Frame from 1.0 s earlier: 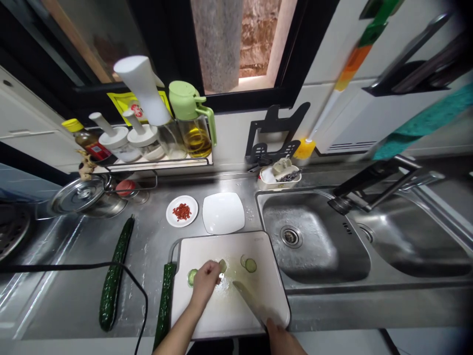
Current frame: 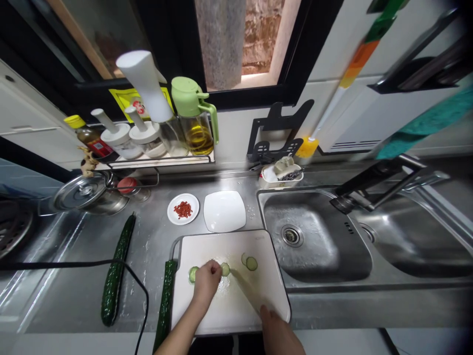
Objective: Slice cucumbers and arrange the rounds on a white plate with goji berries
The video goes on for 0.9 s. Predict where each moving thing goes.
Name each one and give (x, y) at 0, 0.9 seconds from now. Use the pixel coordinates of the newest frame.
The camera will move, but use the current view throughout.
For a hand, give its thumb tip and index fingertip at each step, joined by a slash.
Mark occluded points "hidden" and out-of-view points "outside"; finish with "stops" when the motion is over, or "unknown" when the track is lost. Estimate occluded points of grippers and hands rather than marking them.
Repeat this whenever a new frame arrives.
right hand: (272, 326)/(259, 315) (263, 312)/(249, 306)

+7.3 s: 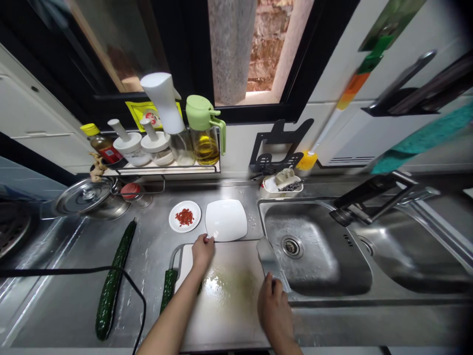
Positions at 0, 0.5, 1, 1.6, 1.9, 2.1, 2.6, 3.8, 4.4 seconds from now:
white square plate: (226, 220) (226, 220) (226, 220) (236, 271) stops
thin cucumber slice: (196, 283) (196, 283) (196, 283) (196, 283) (196, 283) (196, 283) (197, 283) (225, 282) (237, 273)
left hand: (211, 237)/(207, 235) (211, 236)/(211, 238) (210, 235)/(209, 238) (211, 295)/(212, 297) (211, 298)/(212, 302) (213, 298)/(213, 302) (190, 284)/(192, 272) (225, 277)/(226, 277) (236, 262)/(233, 265)
right hand: (273, 294)/(270, 275) (271, 288)/(265, 274) (242, 224)/(244, 225) (262, 286)/(260, 275) (261, 289)/(260, 279) (260, 291)/(260, 278) (263, 290)/(262, 276) (230, 276)/(226, 275) (240, 270)/(237, 274)

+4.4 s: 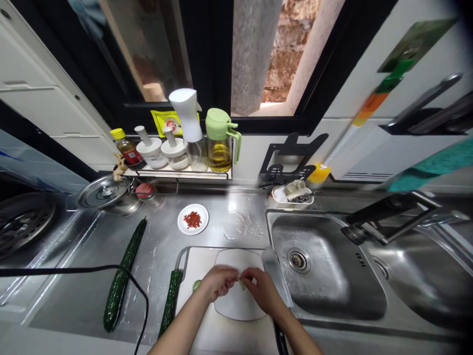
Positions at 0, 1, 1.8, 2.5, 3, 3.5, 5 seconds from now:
thin cucumber slice: (241, 282) (239, 260) stops
thin cucumber slice: (197, 286) (197, 286) (197, 286) (198, 287) (199, 287) (201, 286) (239, 262)
left hand: (241, 270)/(237, 273) (234, 254)/(235, 251) (231, 268)/(238, 257) (207, 269)/(211, 259) (194, 291)/(196, 286) (198, 286)/(198, 291) (234, 262)/(232, 260)
right hand: (244, 279)/(241, 283) (246, 261)/(244, 263) (247, 278)/(239, 268) (250, 282)/(243, 272) (248, 289)/(240, 281) (243, 291)/(236, 284) (247, 256)/(245, 258)

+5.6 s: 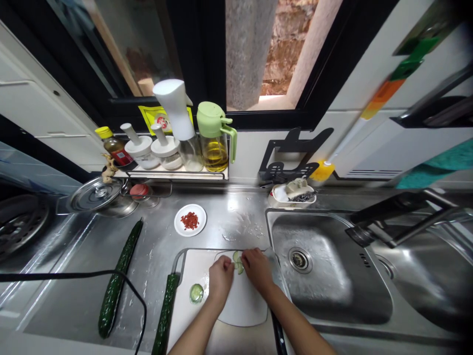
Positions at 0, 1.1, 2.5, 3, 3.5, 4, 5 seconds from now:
thin cucumber slice: (197, 292) (197, 291) (235, 294) (248, 295) (252, 286) (252, 286) (256, 285)
left hand: (230, 264)/(232, 264) (190, 288)/(190, 277) (235, 288)/(232, 290) (248, 290)/(247, 286) (242, 289)/(246, 288) (243, 289)/(245, 289) (247, 302)/(255, 292)
right hand: (244, 256)/(243, 260) (251, 287)/(249, 290) (239, 289)/(237, 291) (254, 294)/(253, 297) (260, 281)/(259, 284) (262, 278)/(262, 279) (270, 305)/(258, 287)

